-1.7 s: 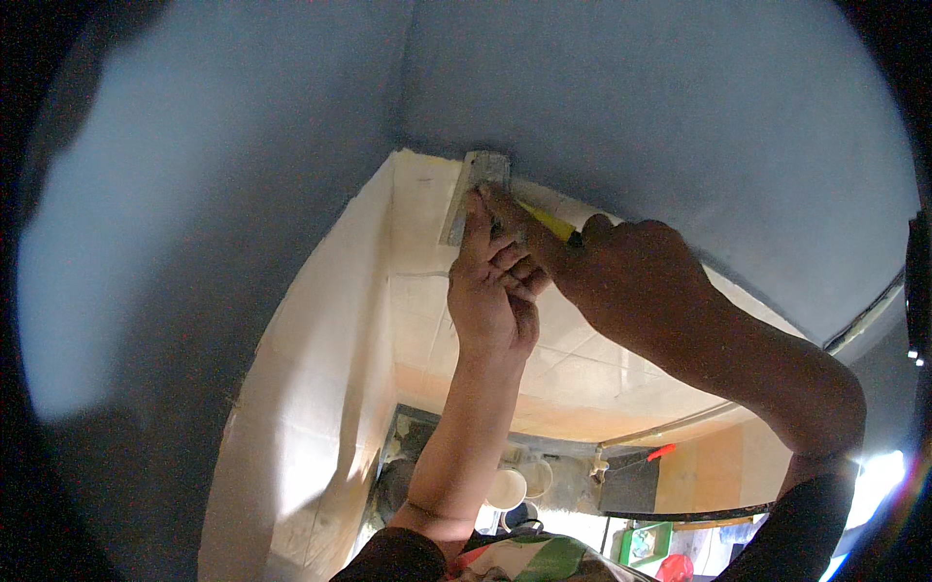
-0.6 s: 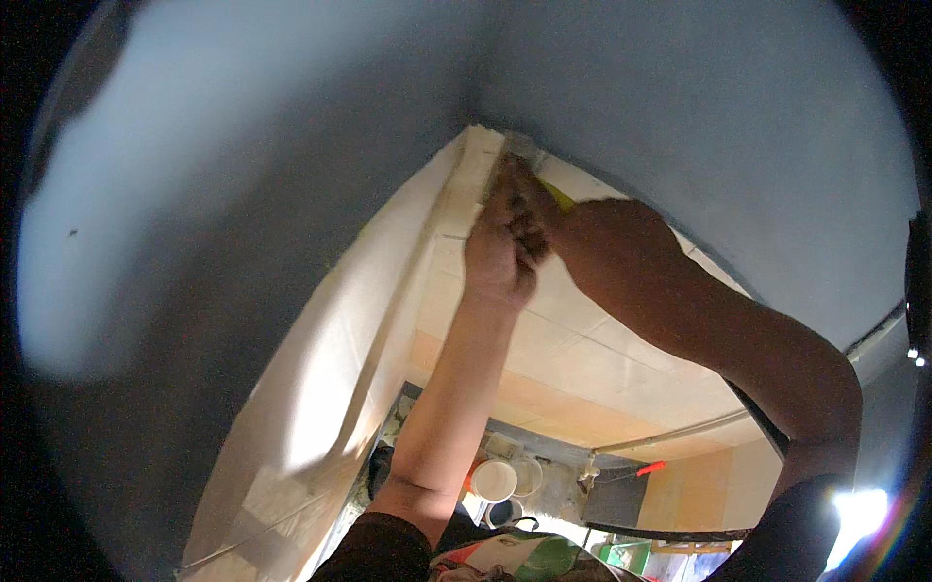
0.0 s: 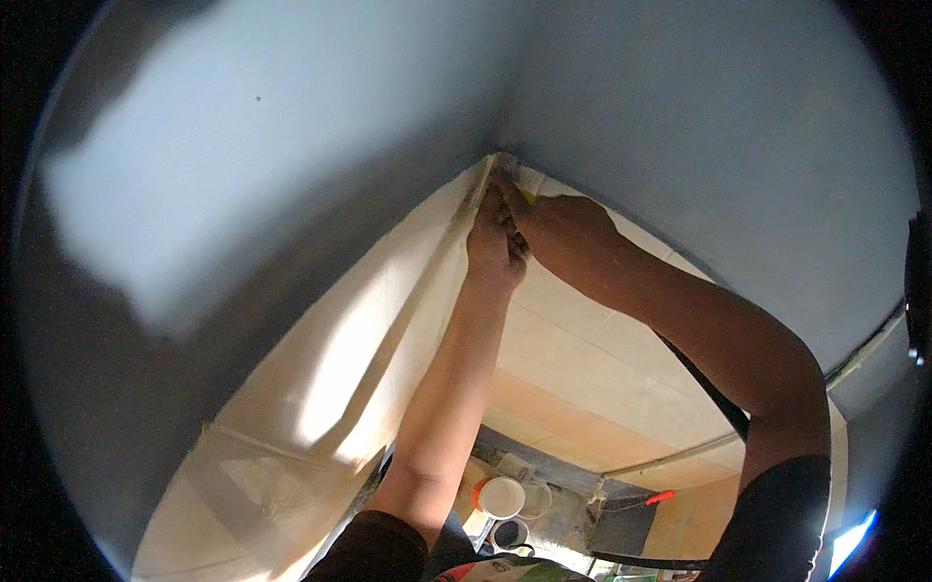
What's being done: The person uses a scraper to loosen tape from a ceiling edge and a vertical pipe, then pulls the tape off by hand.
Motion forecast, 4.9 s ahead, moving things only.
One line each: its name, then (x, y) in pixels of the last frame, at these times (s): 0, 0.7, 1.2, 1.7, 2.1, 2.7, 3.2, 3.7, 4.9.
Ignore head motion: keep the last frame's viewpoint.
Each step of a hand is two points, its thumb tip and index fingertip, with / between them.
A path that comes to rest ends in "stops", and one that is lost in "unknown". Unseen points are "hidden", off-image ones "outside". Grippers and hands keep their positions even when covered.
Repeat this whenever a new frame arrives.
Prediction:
long-handled black and yellow scraper: (527, 195) (684, 537) (683, 531) (483, 434) (438, 392) (439, 377) (447, 383) (458, 386) (474, 388)
left hand: (495, 187)/(515, 183) (560, 182)/(493, 156) (578, 543)/(581, 529) (471, 513)/(454, 500) (413, 490)/(416, 493) (411, 475)/(408, 483) (424, 468)/(427, 487) (430, 478)/(429, 500) (442, 493)/(434, 505)
right hand: (534, 228)/(533, 215) (672, 550)/(690, 521) (683, 534)/(705, 506) (492, 344)/(496, 348) (456, 311)/(453, 324) (468, 299)/(456, 317) (472, 303)/(462, 322) (484, 302)/(473, 322) (506, 308)/(493, 328)

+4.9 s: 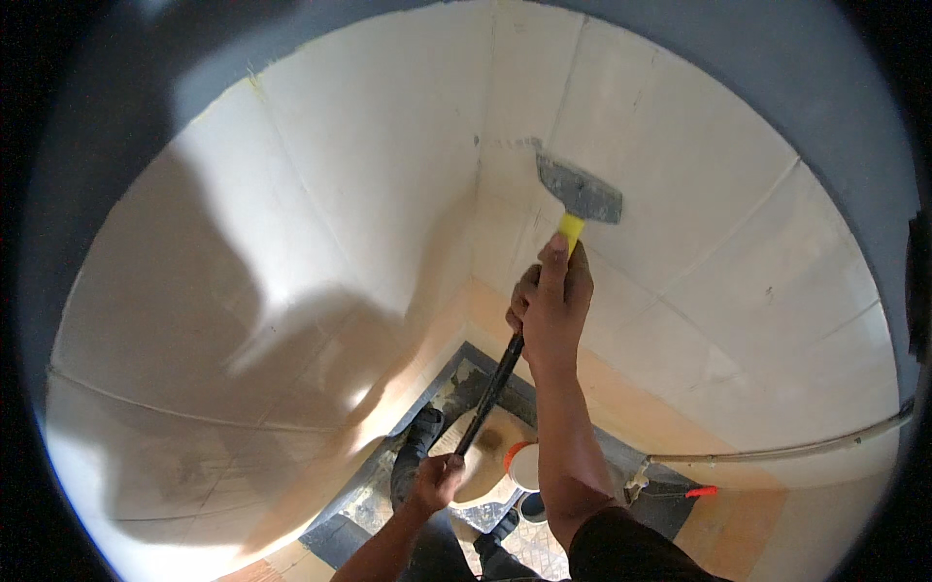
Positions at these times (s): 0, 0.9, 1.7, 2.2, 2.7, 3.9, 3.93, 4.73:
long-handled black and yellow scraper: (517, 343) (482, 403) (471, 396) (423, 352) (400, 424) (396, 406) (408, 410) (657, 406)
left hand: (465, 465)/(455, 477) (486, 485)/(488, 474) (478, 464)/(483, 449) (427, 524)/(433, 515) outside outside/(392, 563) outside/(399, 567) (575, 228)/(604, 250)
right hand: (565, 232)/(547, 261) (482, 288)/(478, 266) (450, 240)/(452, 243) (447, 204)/(431, 232) (454, 153)/(428, 178) (472, 169)/(439, 196) (473, 175)/(439, 202) (689, 411)/(634, 407)

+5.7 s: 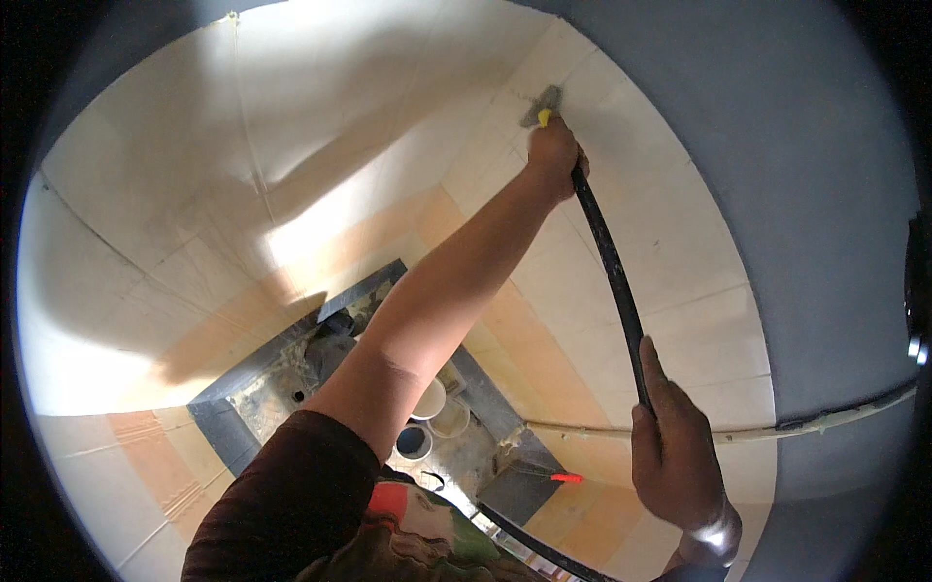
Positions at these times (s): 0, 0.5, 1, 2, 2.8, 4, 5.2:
long-handled black and yellow scraper: (603, 247) (605, 248) (582, 252) (570, 265) (552, 245) (606, 274) (571, 324)
left hand: (555, 114)/(568, 129) (554, 111)/(566, 128) (550, 118)/(557, 130) (537, 120)/(548, 138) (519, 104)/(530, 122) (552, 122)/(569, 147) (551, 190)/(560, 213)
right hand: (647, 415)/(653, 341) (640, 415)/(644, 342) (607, 412)/(617, 337) (581, 439)/(604, 365) (573, 388)/(588, 321) (636, 412)/(647, 356) (579, 457)/(593, 411)

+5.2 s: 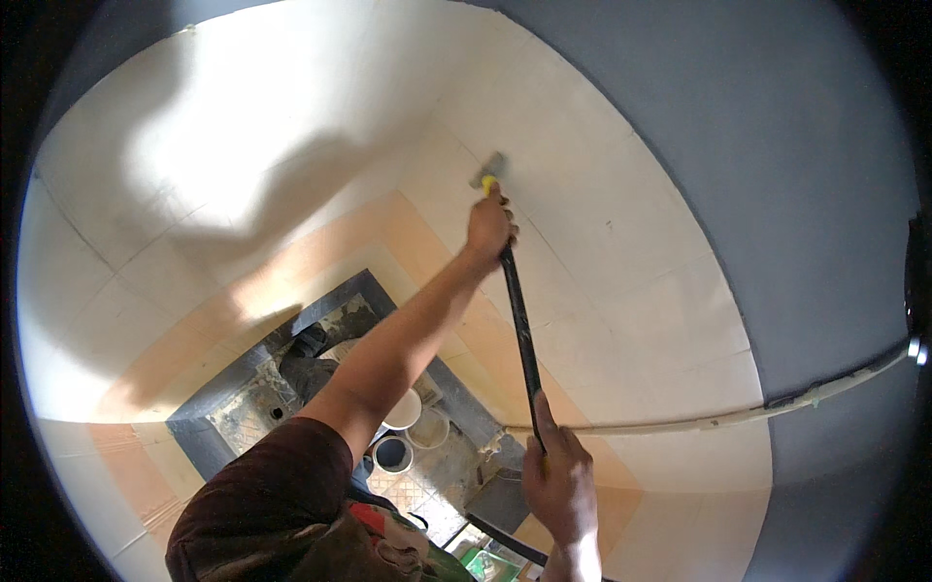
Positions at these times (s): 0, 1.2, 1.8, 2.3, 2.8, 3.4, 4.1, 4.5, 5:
long-handled black and yellow scraper: (518, 308) (554, 366) (546, 375) (541, 388) (520, 370) (572, 430) (551, 437) (533, 394) (548, 349)
left hand: (495, 182)/(506, 204) (600, 262)/(594, 281) (590, 262)/(581, 281) (596, 297)/(583, 311) (589, 285)/(575, 297) (664, 374)/(652, 369) (586, 405)/(578, 390) unknown
right hand: (536, 445)/(545, 395) (504, 482)/(530, 456) (499, 478)/(523, 453) (480, 484)/(507, 460) (449, 450)/(475, 431) (487, 484)/(515, 469) (478, 507)/(494, 496) (479, 497)/(492, 482) (484, 473)/(503, 454)

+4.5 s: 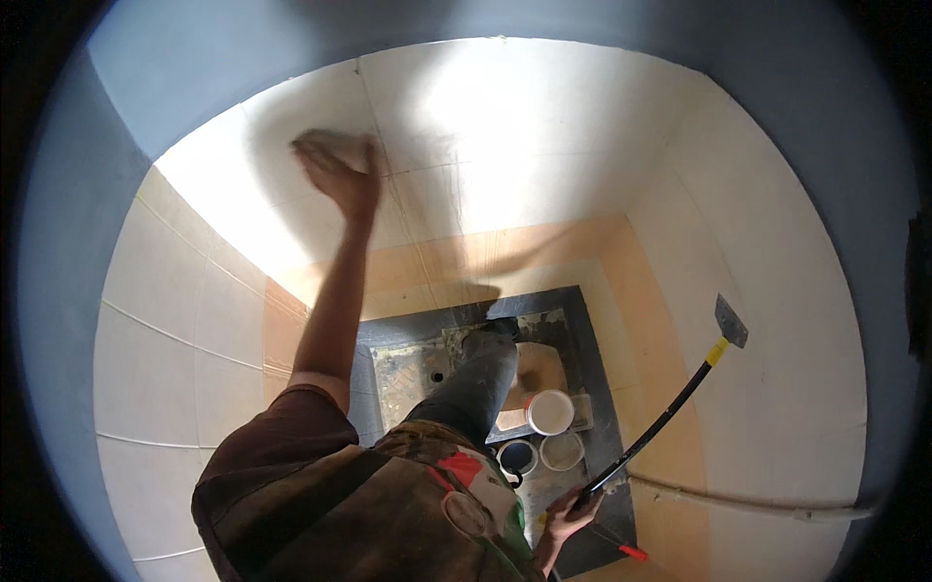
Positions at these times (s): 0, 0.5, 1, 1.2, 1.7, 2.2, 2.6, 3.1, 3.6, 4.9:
long-handled black and yellow scraper: (673, 409) (699, 355) (630, 287) (535, 228) (443, 203) (446, 194) (450, 186) (450, 182) (451, 185) (660, 268)
left hand: (374, 143)/(306, 139) (575, 196)/(573, 141) (422, 152)/(403, 105) (419, 183)/(418, 154) (401, 92)/(418, 109) (405, 83)/(421, 99) (406, 81)/(424, 95) (406, 80)/(425, 97) (406, 79)/(423, 97) (406, 140)/(344, 111)
right hand: (576, 490)/(596, 483) (597, 457)/(623, 449) (568, 408)/(575, 398) (514, 365)/(529, 339) (467, 345)/(479, 311) (470, 333)/(481, 303) (478, 327)/(489, 298) (476, 325)/(486, 295) (477, 329)/(489, 302) (569, 375)/(598, 358)

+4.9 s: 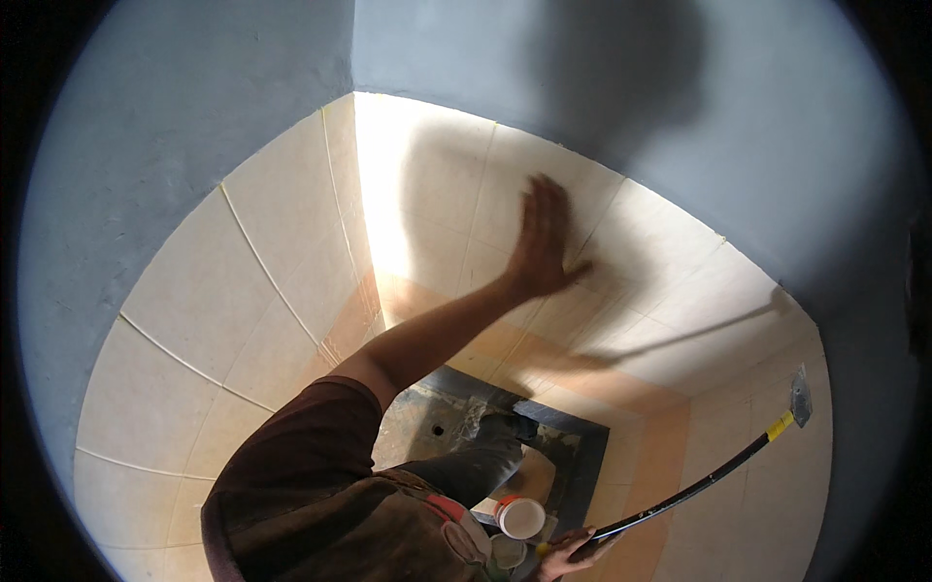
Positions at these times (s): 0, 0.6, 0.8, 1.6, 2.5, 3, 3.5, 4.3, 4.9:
long-handled black and yellow scraper: (706, 483) (679, 496) (684, 503) (657, 507) (647, 537) (683, 517) (633, 554) (639, 406) (627, 311)
left hand: (593, 261)/(560, 192) (530, 168)/(470, 125) (620, 269)/(606, 199) (558, 414)/(549, 413) (572, 465)/(560, 453) (561, 459)/(554, 452) (564, 439)/(546, 439) (628, 438)/(618, 452) (610, 336)/(591, 353)
right hand: (591, 529)/(617, 524) (575, 550)/(601, 545) (568, 545)/(598, 549) (546, 494)/(566, 508) (569, 545)/(582, 551) (593, 528)/(607, 533) (547, 547)/(541, 547) (548, 477)/(562, 476) outside

